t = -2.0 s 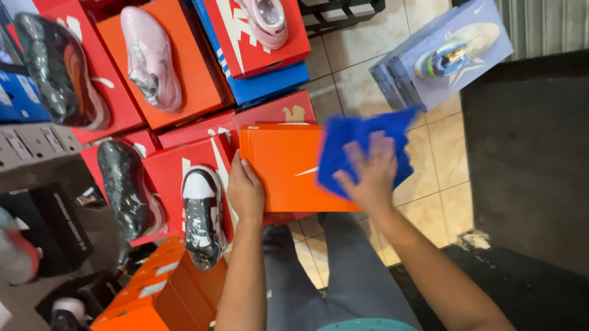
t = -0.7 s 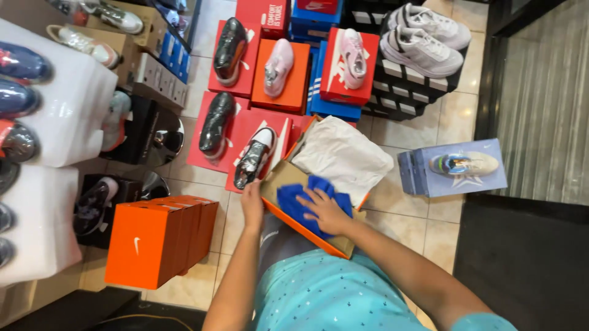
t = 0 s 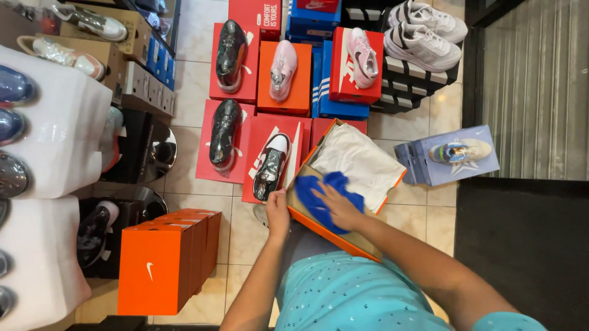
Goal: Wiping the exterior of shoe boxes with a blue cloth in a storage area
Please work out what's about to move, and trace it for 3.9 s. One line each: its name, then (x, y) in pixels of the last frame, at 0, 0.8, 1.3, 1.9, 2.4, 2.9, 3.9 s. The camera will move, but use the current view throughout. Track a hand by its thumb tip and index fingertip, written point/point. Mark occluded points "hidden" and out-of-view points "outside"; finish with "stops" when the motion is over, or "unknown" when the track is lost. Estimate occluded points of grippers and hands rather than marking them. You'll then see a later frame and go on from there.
blue cloth: (327, 200) (319, 193) (328, 195) (440, 208) (405, 213) (420, 225) (185, 247)
orange Nike shoe box: (345, 187) (356, 187) (355, 189) (386, 170) (390, 162) (389, 178) (111, 306)
left hand: (283, 191)/(287, 192) (286, 190)/(288, 192) (282, 191)/(284, 195) (332, 153)/(322, 144) (338, 157)/(319, 147) (337, 176)/(319, 169) (155, 323)/(149, 328)
right hand: (328, 207)/(311, 191) (317, 214)/(301, 195) (328, 209)/(313, 189) (441, 192)/(431, 192) (398, 185)/(397, 186) (405, 201)/(402, 196) (164, 257)/(156, 238)

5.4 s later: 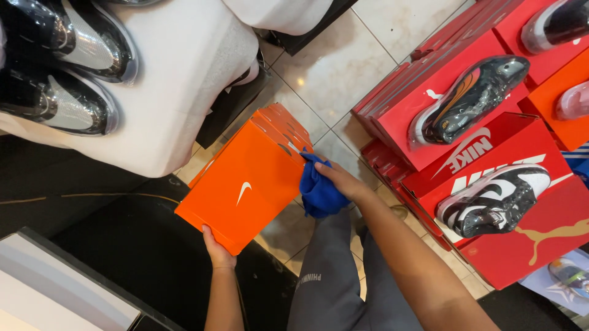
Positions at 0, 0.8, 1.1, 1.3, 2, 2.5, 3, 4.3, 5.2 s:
blue cloth: (319, 188) (320, 182) (322, 183) (321, 181) (516, 325) outside (507, 241) outside (506, 300)
orange Nike shoe box: (243, 188) (242, 190) (242, 189) (237, 189) (247, 134) stops
black plastic-wrapped shoe: (471, 99) (471, 99) (471, 99) (471, 99) (471, 99) (471, 99) (494, 104) (524, 148) (466, 113)
left hand: (203, 219)/(216, 211) (203, 229)/(213, 214) (203, 227)/(213, 213) (206, 225)/(192, 214) outside/(524, 304) outside (492, 153)/(491, 142) (539, 176)/(524, 130) (491, 190)/(500, 175)
right hand: (311, 168)/(302, 161) (310, 163)/(301, 151) (315, 164)/(306, 153) (320, 162)/(313, 152) (509, 294)/(500, 274) outside/(576, 274) (554, 242)/(546, 232) outside (545, 320)/(530, 311)

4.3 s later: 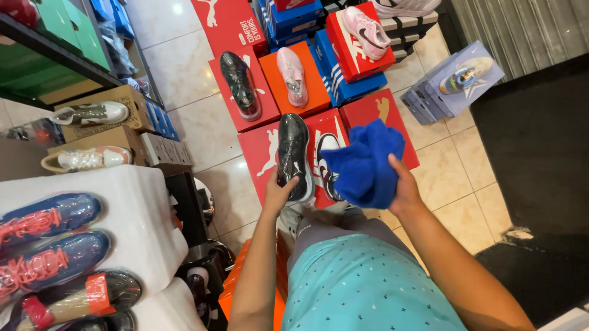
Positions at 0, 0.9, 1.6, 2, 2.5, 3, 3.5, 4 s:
blue cloth: (366, 165) (398, 194) (431, 167) (405, 168) (362, 161) (433, 181) (411, 175) (376, 183)
black plastic-wrapped shoe: (294, 156) (263, 159) stops
black and white Nike sneaker: (328, 164) (328, 164) (382, 140) stops
red Nike shoe box: (322, 138) (322, 138) (322, 138) (322, 138) (328, 147) (389, 133) (360, 156) (333, 162)
left hand: (303, 175)/(279, 161) (321, 173)/(313, 164) (401, 149)/(374, 144) (343, 155)/(326, 146) (324, 173)/(314, 174) (373, 187)/(336, 151) (359, 198)/(320, 154) (327, 184)/(312, 171)
right hand: (385, 152)/(382, 146) (413, 180)/(414, 174) (439, 150)/(438, 147) (409, 158)/(409, 148) (362, 151)/(365, 140) (441, 178)/(449, 151) (413, 183)/(428, 154) (374, 176)/(380, 158)

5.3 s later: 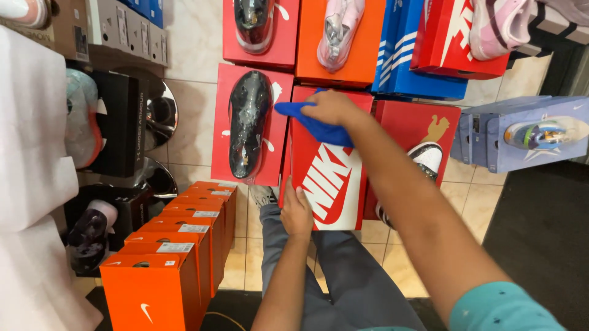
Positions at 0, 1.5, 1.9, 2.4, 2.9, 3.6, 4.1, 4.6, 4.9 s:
blue cloth: (318, 120) (337, 156) (323, 165) (331, 196) (325, 200) (348, 144) (364, 139) (363, 150) (356, 185)
red Nike shoe box: (328, 164) (326, 171) (335, 175) (328, 170) (334, 169) (325, 166) stops
left hand: (298, 189)/(291, 177) (295, 190)/(292, 174) (300, 192)/(300, 182) (290, 192)/(293, 176) (299, 187)/(297, 175) (297, 187)/(293, 166) (308, 183)/(303, 165) stops
right hand: (298, 110)/(302, 109) (329, 180)/(326, 157) (319, 189)/(314, 168) (322, 220)/(322, 199) (314, 226)/(312, 206) (330, 158)/(336, 137) (358, 132)/(381, 120) (369, 124)/(369, 127) (361, 158)/(360, 161)

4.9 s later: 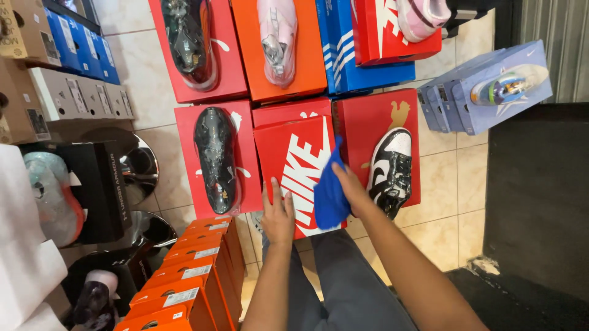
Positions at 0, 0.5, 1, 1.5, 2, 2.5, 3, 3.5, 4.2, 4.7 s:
blue cloth: (330, 188) (332, 193) (321, 237) (319, 244) (275, 169) (270, 195) (268, 194) (260, 125) (301, 146) (299, 130)
red Nike shoe box: (297, 177) (296, 174) (304, 175) (304, 175) (301, 164) (304, 162) (301, 164) (307, 167) (301, 178) (290, 168)
left hand: (289, 196)/(275, 181) (290, 195)/(275, 180) (295, 195)/(280, 179) (285, 198)/(275, 180) (292, 184)/(271, 165) (271, 195)/(269, 190) (263, 191)/(261, 190) (280, 136)/(267, 129) (316, 175)/(315, 148) (265, 180)/(253, 165)
right hand: (327, 163)/(330, 163) (328, 171)/(332, 163) (339, 216)/(324, 202) (316, 248)/(326, 224) (311, 183)/(319, 160) (303, 188)/(317, 160) (302, 189)/(316, 161) (305, 194)/(316, 167) (319, 193)/(330, 174) (276, 152)/(284, 121)

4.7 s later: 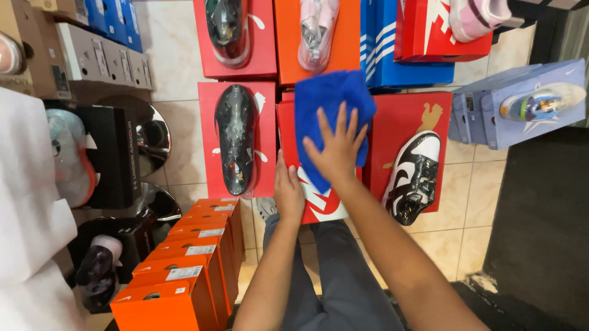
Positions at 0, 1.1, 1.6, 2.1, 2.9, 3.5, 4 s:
blue cloth: (333, 121) (275, 199) (254, 177) (252, 147) (269, 139) (254, 203) (404, 247)
red Nike shoe box: (318, 159) (303, 166) (283, 170) (286, 168) (291, 166) (290, 167) (324, 178)
left hand: (291, 168)/(280, 151) (237, 197)/(236, 162) (217, 190)/(200, 163) (218, 184)/(203, 157) (216, 181)/(207, 156) (213, 182)/(205, 161) (299, 180)/(277, 159)
right hand: (306, 141)/(319, 109) (277, 214)/(266, 192) (254, 210)/(253, 192) (234, 166)/(235, 132) (260, 153)/(266, 117) (260, 228)/(243, 222) (393, 207)/(380, 197)

